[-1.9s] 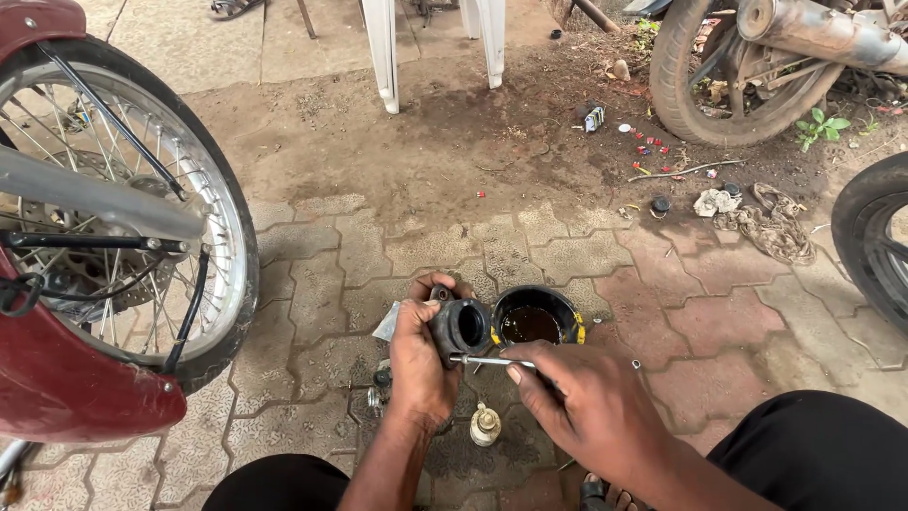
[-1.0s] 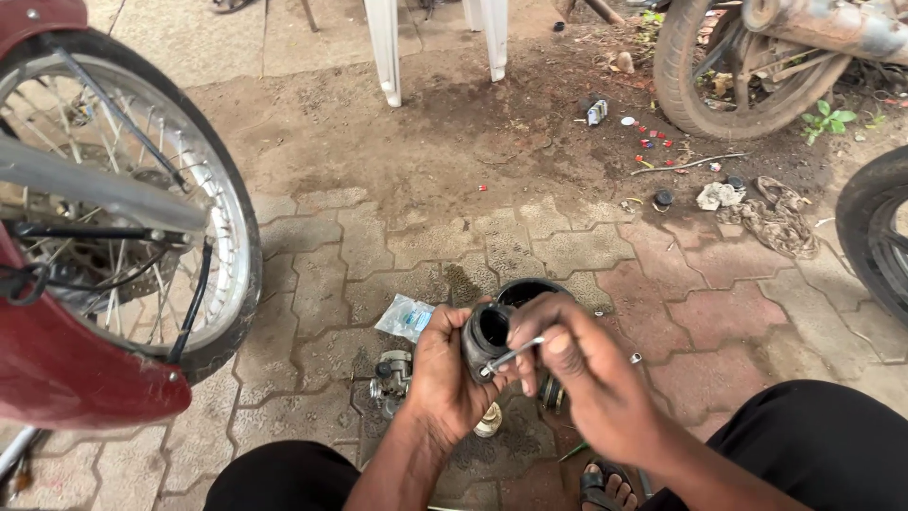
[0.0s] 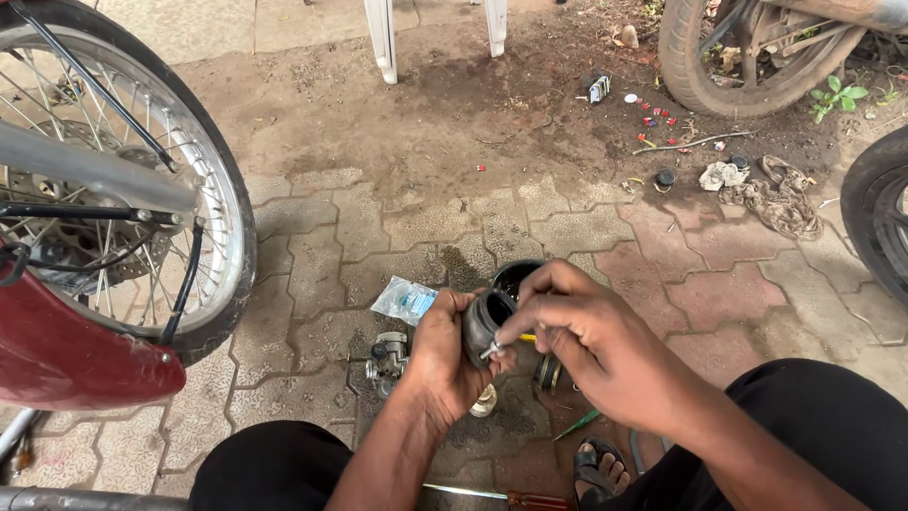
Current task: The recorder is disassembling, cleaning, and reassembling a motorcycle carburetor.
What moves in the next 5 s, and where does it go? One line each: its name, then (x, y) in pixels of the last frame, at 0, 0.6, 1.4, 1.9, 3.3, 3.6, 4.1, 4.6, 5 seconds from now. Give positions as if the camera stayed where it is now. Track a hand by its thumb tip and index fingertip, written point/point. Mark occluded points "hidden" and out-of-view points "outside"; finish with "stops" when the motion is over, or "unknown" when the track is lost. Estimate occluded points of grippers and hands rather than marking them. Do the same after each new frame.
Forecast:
black rubber intake manifold: (487, 325) (487, 321) (478, 315) (469, 317) (483, 305) (482, 304) (472, 297) (486, 308) (475, 322)
silver Allen key: (505, 343) (522, 307) (506, 328) (504, 337) (535, 293) (529, 299) (526, 286) (526, 304) (520, 331)
small silver socket-head bolt: (488, 352) (493, 347) (484, 342) (479, 349) (494, 328) (495, 319) (485, 310) (500, 324) (478, 342)
left hand: (468, 298)/(497, 300) (465, 294)/(498, 299) (451, 291)/(476, 283) (441, 296)/(459, 283) (459, 274)/(494, 285) (442, 259)/(488, 289) (429, 260)/(485, 288) (450, 275)/(495, 297) (463, 285)/(492, 302)
right hand: (541, 336)/(501, 325) (565, 264)/(519, 267) (518, 327)/(521, 342) (547, 342)/(530, 350) (535, 285)/(528, 247) (553, 279)/(531, 252) (561, 273)/(544, 262) (575, 255)/(567, 270) (548, 292)/(508, 277)

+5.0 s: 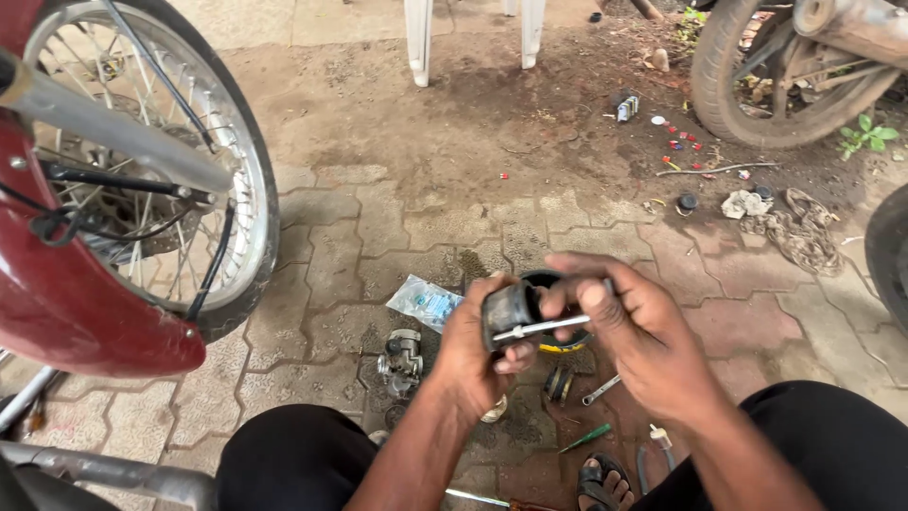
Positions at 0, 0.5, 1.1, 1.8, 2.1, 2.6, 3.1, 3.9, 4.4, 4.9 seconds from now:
black rubber intake manifold: (509, 314) (497, 308) (483, 294) (496, 302) (488, 298) (477, 294) (465, 283) (463, 294) (496, 322) (512, 330)
silver Allen key: (560, 324) (535, 319) (531, 286) (539, 302) (529, 318) (526, 331) (494, 358) (529, 320) (535, 323) (564, 329)
small silver socket-head bolt: (511, 334) (492, 326) (482, 312) (491, 318) (487, 321) (481, 322) (465, 328) (514, 305) (517, 310) (524, 303)
left hand: (499, 277)/(527, 296) (489, 271)/(516, 300) (468, 256)/(511, 276) (489, 266)/(519, 291) (472, 261)/(515, 281) (456, 255)/(486, 267) (431, 251)/(475, 255) (455, 268)/(457, 256) (471, 264)/(517, 288) (497, 288)/(534, 293)
right hand: (593, 287)/(552, 270) (571, 310)/(533, 273) (588, 270)/(551, 238) (567, 281)/(558, 269) (552, 331)/(544, 326) (544, 348)/(546, 357) (516, 411)/(496, 413) (537, 334)/(526, 316) (544, 334)/(533, 320) (544, 326)/(541, 310)

